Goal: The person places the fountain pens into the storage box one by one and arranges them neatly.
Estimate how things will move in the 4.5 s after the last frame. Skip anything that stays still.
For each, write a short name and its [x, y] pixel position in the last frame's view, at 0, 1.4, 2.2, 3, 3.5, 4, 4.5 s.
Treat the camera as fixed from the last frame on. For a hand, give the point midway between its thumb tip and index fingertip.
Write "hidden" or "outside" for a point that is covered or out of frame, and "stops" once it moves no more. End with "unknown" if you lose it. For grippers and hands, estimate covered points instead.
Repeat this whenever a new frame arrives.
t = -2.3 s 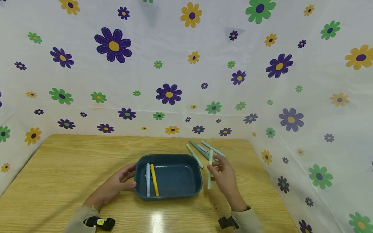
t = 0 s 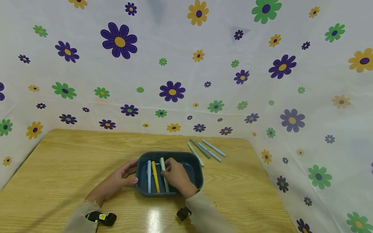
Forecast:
pale green fountain pen: [196, 154] [196, 154] [196, 154] [196, 154] [196, 154] [203, 159] [210, 168]
right hand: [165, 166] [161, 171] [206, 152] [204, 162] [203, 160] [211, 167] [218, 178]

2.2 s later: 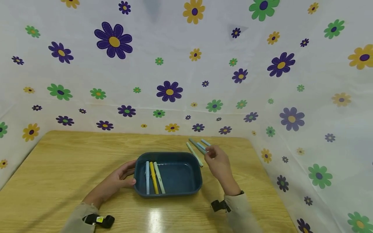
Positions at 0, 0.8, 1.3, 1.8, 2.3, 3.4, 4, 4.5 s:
pale green fountain pen: [195, 154] [195, 154] [195, 154] [201, 160] [209, 169] [212, 173] [214, 176] [214, 178]
right hand: [205, 152] [203, 162] [202, 160] [210, 168] [217, 178] [213, 175] [212, 176] [212, 171]

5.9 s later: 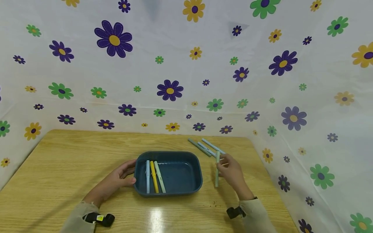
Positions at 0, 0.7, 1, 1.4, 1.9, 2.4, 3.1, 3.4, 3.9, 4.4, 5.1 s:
pale green fountain pen: [217, 169] [214, 171] [214, 173] [215, 172] [213, 170] [199, 165] [172, 173] [169, 174] [167, 176] [163, 177] [163, 177]
right hand: [217, 158] [215, 158] [215, 159] [216, 159] [214, 156] [200, 151] [172, 160] [169, 163] [167, 168] [164, 169] [174, 164]

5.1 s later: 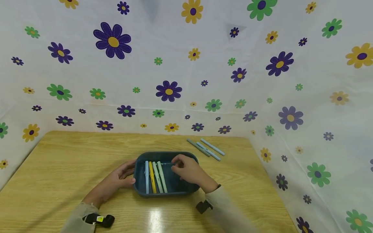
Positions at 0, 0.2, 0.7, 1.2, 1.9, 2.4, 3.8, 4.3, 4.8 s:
light blue fountain pen: [209, 151] [209, 151] [209, 151] [208, 151] [215, 160] [219, 172] [216, 181] [217, 180] [214, 169]
right hand: [173, 164] [187, 157] [218, 154] [218, 157] [226, 168] [232, 173] [212, 172] [211, 169] [211, 157]

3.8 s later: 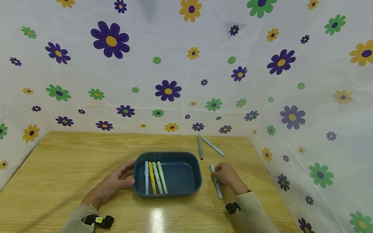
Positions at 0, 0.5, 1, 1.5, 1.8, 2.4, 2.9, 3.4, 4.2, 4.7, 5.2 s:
light blue fountain pen: [216, 181] [217, 181] [214, 169] [212, 168] [212, 168] [213, 169] [213, 169] [213, 168] [189, 163] [170, 174] [169, 176]
right hand: [213, 172] [212, 169] [212, 157] [211, 155] [212, 155] [212, 156] [213, 157] [213, 156] [190, 151] [171, 164] [170, 167]

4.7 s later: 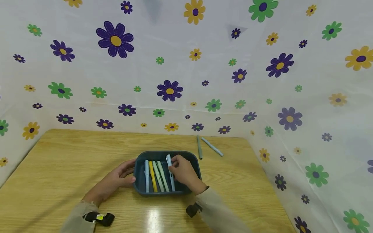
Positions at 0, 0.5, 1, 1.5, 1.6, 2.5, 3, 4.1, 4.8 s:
light blue fountain pen: [212, 146] [212, 146] [212, 146] [212, 146] [212, 146] [212, 146] [212, 146] [213, 147] [217, 160]
right hand: [172, 163] [170, 166] [168, 167] [168, 167] [168, 167] [184, 158] [222, 149] [221, 153] [227, 164]

